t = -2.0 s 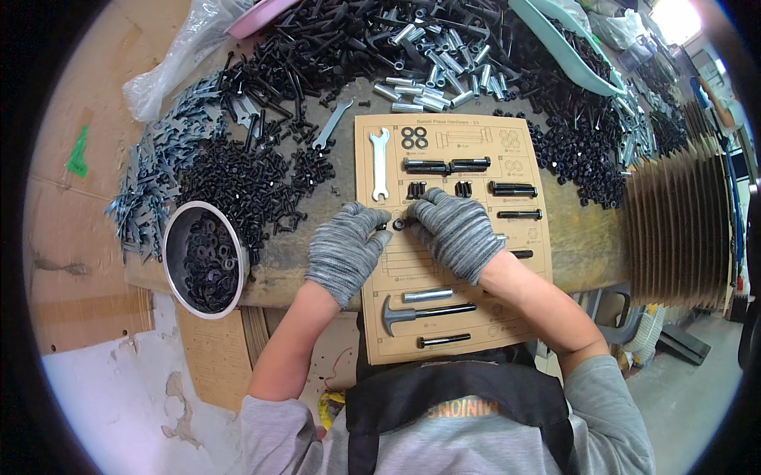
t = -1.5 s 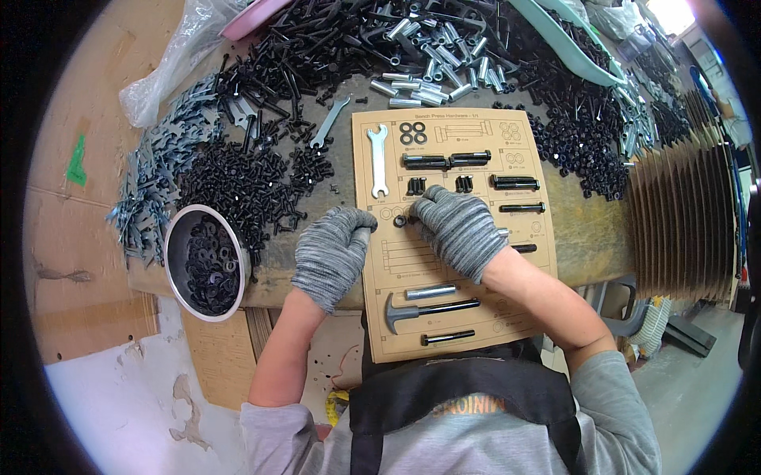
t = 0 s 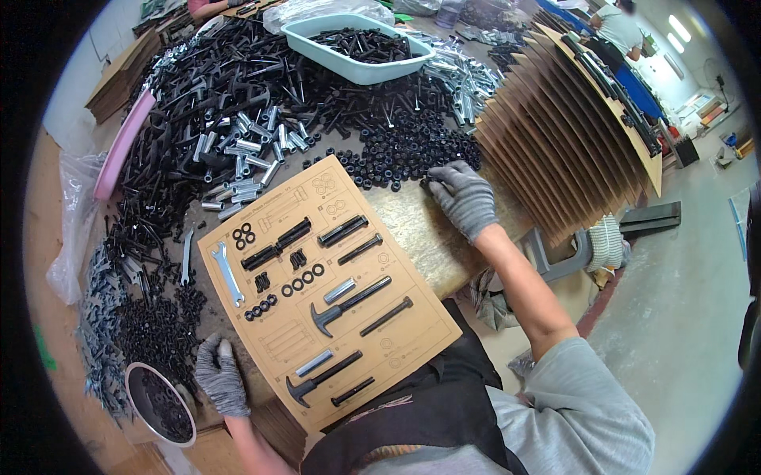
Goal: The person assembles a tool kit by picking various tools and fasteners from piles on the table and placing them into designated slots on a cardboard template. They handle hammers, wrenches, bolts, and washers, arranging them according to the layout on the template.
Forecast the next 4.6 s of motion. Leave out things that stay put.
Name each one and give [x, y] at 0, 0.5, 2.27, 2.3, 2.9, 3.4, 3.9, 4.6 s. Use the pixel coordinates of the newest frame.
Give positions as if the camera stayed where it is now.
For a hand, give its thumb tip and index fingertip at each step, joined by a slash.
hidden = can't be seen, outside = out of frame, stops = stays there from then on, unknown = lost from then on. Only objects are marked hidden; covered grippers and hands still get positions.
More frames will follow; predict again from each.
right hand: [433, 186]/[433, 178] [403, 193]/[409, 185] [365, 184]/[365, 178] [365, 184]/[367, 178] [387, 256]/[390, 249] [379, 187]/[389, 178] [398, 343]/[403, 330] [427, 183]/[439, 178]

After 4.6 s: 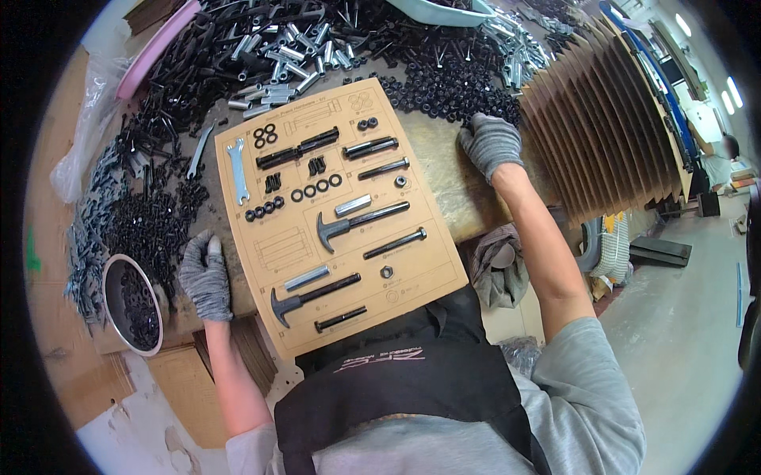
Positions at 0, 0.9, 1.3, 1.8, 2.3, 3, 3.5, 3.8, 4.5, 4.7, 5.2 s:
pair of black nuts: hidden hidden hidden hidden hidden hidden hidden hidden [399, 96] [373, 90] [367, 98]
left hand: [212, 240]/[209, 235] [216, 235]/[212, 229] [216, 236]/[211, 230] [215, 239]/[211, 233] [206, 242]/[204, 236] [425, 126]/[416, 111] [438, 134]/[427, 116] [442, 133]/[433, 122] [354, 99]/[342, 96] [351, 111]/[347, 93] [356, 119]/[349, 100]
right hand: [465, 130]/[477, 129] [407, 305]/[404, 290] [401, 298]/[399, 280] [415, 213]/[412, 198] [440, 161]/[440, 145] [487, 146]/[486, 144] [472, 130]/[480, 127] [497, 129]/[498, 131] [400, 109]/[403, 102] [367, 101]/[374, 94] [372, 110]/[370, 99]

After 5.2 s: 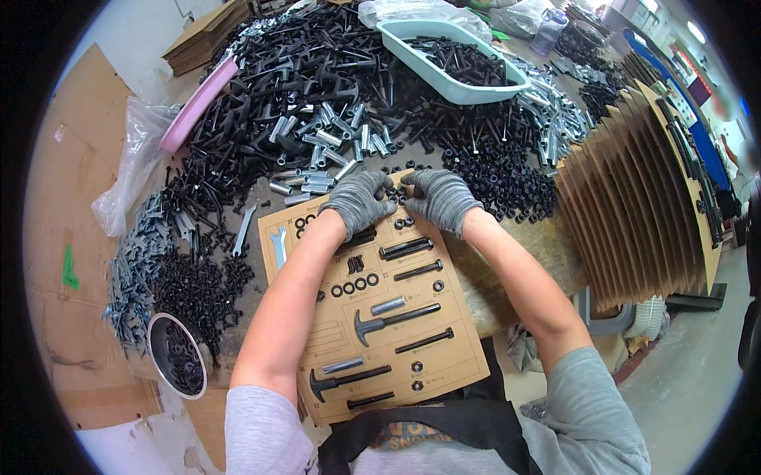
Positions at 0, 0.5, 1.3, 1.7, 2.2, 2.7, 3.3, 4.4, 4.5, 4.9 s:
printed cardboard template with hardware: [370, 297] [370, 297] [370, 297] [373, 306] [370, 315] [379, 308] [403, 213] [687, 159] [688, 164] [683, 169]
black lock nut: [310, 299] [310, 299] [310, 299] [315, 304] [305, 314] [316, 307] [289, 177] [719, 140] [719, 146] [715, 154]
black lock nut: [301, 302] [301, 302] [301, 302] [305, 306] [295, 315] [305, 308] [264, 176] [721, 136] [721, 143] [717, 151]
black lock nut: [320, 294] [320, 294] [320, 294] [324, 302] [315, 313] [326, 307] [316, 180] [716, 142] [717, 148] [713, 157]
pair of black nuts: [404, 222] [404, 222] [404, 222] [420, 240] [413, 252] [432, 252] [555, 135] [732, 202] [732, 207] [727, 216]
large black hex nut: [439, 285] [439, 285] [439, 285] [445, 306] [434, 320] [450, 316] [530, 245] [703, 204] [701, 209] [697, 214]
large black hex nut: [417, 367] [417, 367] [417, 367] [411, 384] [399, 396] [407, 392] [393, 376] [663, 163] [663, 166] [658, 168]
large black hex nut: [417, 386] [417, 386] [417, 386] [409, 401] [395, 414] [402, 410] [369, 407] [646, 155] stops
pair of black nuts: [391, 194] [394, 198] [394, 198] [411, 210] [407, 223] [425, 220] [557, 94] [738, 200] [738, 206] [733, 216]
pair of black nuts: [402, 194] [403, 196] [403, 196] [420, 208] [417, 222] [438, 217] [563, 98] [732, 199] [732, 205] [726, 214]
left hand: [393, 210]/[386, 187] [297, 212]/[297, 205] [315, 415]/[317, 412] [309, 419]/[307, 414] [290, 416]/[293, 398] [299, 411]/[290, 388] [173, 373]/[183, 303] [607, 42]/[606, 42] [611, 49]/[610, 48] [616, 57]/[611, 55]
right hand: [408, 201]/[406, 187] [428, 166]/[420, 158] [420, 161]/[419, 158] [432, 177]/[433, 172] [431, 223]/[427, 218] [452, 235]/[447, 229] [558, 141]/[544, 119] [730, 209]/[732, 208] [730, 215]/[731, 216] [723, 223]/[725, 223]

